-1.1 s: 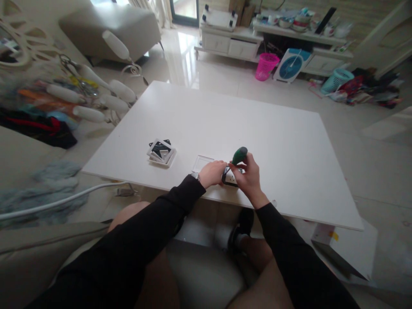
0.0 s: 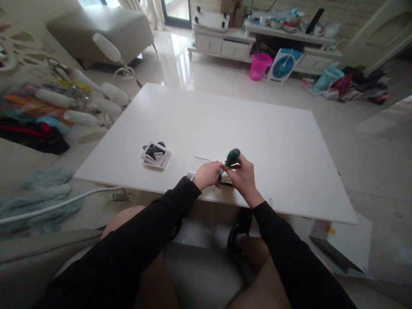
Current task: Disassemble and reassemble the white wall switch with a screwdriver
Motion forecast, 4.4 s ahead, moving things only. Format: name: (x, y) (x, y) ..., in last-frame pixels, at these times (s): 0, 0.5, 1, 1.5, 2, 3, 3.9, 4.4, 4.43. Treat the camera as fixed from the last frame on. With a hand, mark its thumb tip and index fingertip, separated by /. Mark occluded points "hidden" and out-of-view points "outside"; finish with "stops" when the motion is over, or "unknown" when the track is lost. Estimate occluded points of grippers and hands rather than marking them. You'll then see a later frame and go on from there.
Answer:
green-handled screwdriver: (230, 160) (234, 159) (230, 160) (244, 153) (255, 151) (243, 156) (239, 160) (242, 157) (242, 157)
right hand: (219, 163)/(227, 162) (223, 163)/(225, 158) (222, 167)/(223, 165) (233, 156)/(238, 155) (245, 151)/(251, 154) (232, 159)/(239, 160) (229, 165)/(228, 161) (231, 162)/(232, 160) (231, 163)/(232, 160)

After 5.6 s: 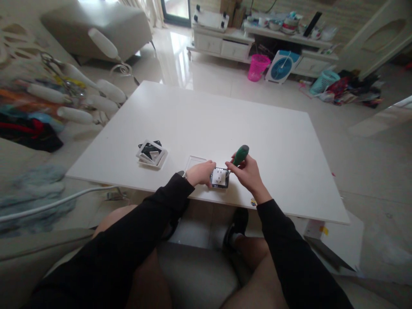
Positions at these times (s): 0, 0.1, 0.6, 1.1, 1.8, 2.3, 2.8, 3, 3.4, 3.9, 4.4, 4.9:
green-handled screwdriver: (238, 160) (239, 158) (234, 160) (235, 159) (236, 159) (237, 158) (256, 151) (248, 160) (242, 165) (242, 167) (238, 166) hidden
white socket cover frame: (195, 163) (195, 163) (195, 163) (195, 163) (195, 163) (195, 163) (195, 163) (195, 163) (197, 165) (200, 168) (213, 156) (222, 157)
left hand: (210, 188)/(214, 171) (210, 188)/(214, 172) (210, 188)/(214, 172) (210, 188)/(214, 171) (210, 188)/(214, 171) (210, 188)/(214, 171) (210, 188)/(213, 173) (210, 188)/(213, 174) (201, 182)/(210, 162) (193, 174)/(201, 163) (212, 173)/(220, 149) (227, 174)/(228, 147)
right hand: (226, 163)/(231, 159) (229, 160)/(230, 156) (225, 167)/(229, 165) (224, 165)/(232, 165) (226, 162)/(234, 165) (228, 159)/(236, 165) (249, 150)/(250, 156) (245, 162)/(246, 161) (242, 169)/(242, 167) (241, 170)/(241, 168) (230, 164)/(231, 158) (226, 160)/(230, 155)

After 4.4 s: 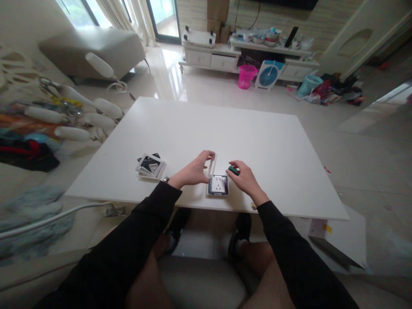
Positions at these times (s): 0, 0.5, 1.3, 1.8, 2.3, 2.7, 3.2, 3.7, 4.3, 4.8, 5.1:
green-handled screwdriver: (236, 172) hidden hidden (243, 178) stops
white wall socket with black plate: (218, 185) (218, 185) (218, 185) (218, 185) (219, 186) (219, 186) (218, 187) (218, 186) (218, 185) (218, 179) (216, 164)
white socket cover frame: (210, 165) (218, 165) (220, 166) (219, 178) (219, 185) (219, 185) (218, 186) (218, 185) (218, 184) (218, 178) (216, 164)
left hand: (211, 181)/(216, 157) (224, 181)/(224, 155) (223, 166)/(223, 167) (219, 190)/(218, 170) (214, 194)/(219, 180) (213, 196)/(217, 180) (214, 199)/(217, 180) (216, 197)/(218, 180) (213, 198)/(216, 179) (212, 190)/(215, 174) (213, 175)/(210, 159)
right hand: (228, 171)/(228, 165) (223, 167)/(226, 162) (227, 164)/(229, 167) (224, 189)/(221, 166) (225, 196)/(219, 178) (223, 196)/(218, 179) (223, 197)/(219, 181) (223, 195)/(217, 178) (221, 194)/(218, 177) (220, 191)/(217, 169) (221, 175)/(223, 159)

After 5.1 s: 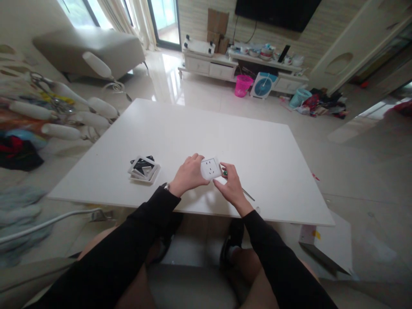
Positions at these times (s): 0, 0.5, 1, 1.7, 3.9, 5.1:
white wall socket with black plate: (210, 168) (215, 166) (229, 163) (264, 177) (263, 161) (263, 161)
white socket cover frame: (210, 168) (215, 165) (229, 163) (264, 175) (264, 159) (264, 159)
white switch back box: (145, 176) (145, 176) (145, 176) (145, 176) (196, 189) (208, 192)
white switch cover frame: (142, 167) (142, 167) (142, 167) (142, 167) hidden (214, 178)
left hand: (207, 179)/(205, 164) (215, 173)/(214, 147) (224, 177)/(230, 149) (215, 172)/(226, 164) (198, 161)/(203, 157) (210, 177)/(210, 176)
right hand: (215, 180)/(218, 164) (214, 172)/(220, 166) (228, 167)/(236, 164) (261, 175)/(275, 175) (197, 191)/(202, 168) (218, 185)/(220, 178)

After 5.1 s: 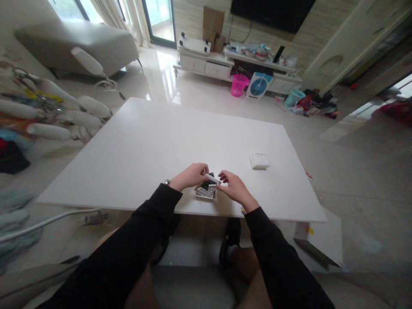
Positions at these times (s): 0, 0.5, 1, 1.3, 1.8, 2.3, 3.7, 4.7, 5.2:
white switch cover frame: (212, 179) (192, 150) (190, 170) stops
white switch rocker panel: (205, 190) (205, 190) (205, 190) (205, 190) (205, 190) (205, 188) (213, 169) (183, 172) (183, 172)
left hand: (207, 178)/(207, 177) (190, 153)/(187, 153) (183, 175)/(186, 177) (185, 179)/(187, 181) (194, 189)/(193, 190) (200, 187)/(200, 188) (209, 170)/(207, 172) (179, 169)/(180, 168) (206, 185)/(205, 181)
right hand: (216, 186)/(217, 179) (219, 169)/(219, 172) (216, 185)/(215, 185) (216, 186)/(214, 186) (216, 186)/(212, 188) (217, 186)/(214, 188) (219, 170)/(220, 166) (224, 173)/(222, 171) (220, 179)/(217, 178)

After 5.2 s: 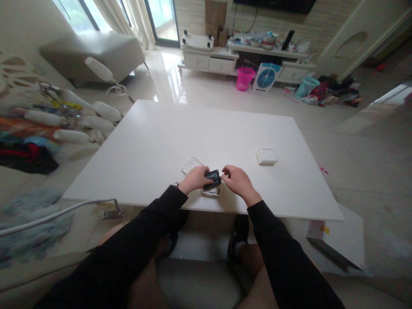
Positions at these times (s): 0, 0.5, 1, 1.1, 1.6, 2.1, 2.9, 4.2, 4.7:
black switch module: (212, 178) (214, 168) (215, 163) (215, 162) (213, 162) (211, 166) (212, 166) (229, 160) (219, 164)
left hand: (211, 181)/(209, 177) (207, 173)/(211, 172) (208, 172)/(209, 156) (210, 171)/(211, 160) (215, 168)/(214, 159) (212, 160)/(212, 162) (213, 160)/(212, 162) (210, 172)/(212, 168) (208, 195)/(211, 187)
right hand: (224, 176)/(221, 174) (222, 163)/(224, 162) (222, 166)/(226, 160) (222, 166)/(226, 160) (220, 164)/(224, 164) (216, 170)/(220, 170) (216, 171)/(219, 170) (236, 155)/(235, 160) (223, 161)/(223, 164)

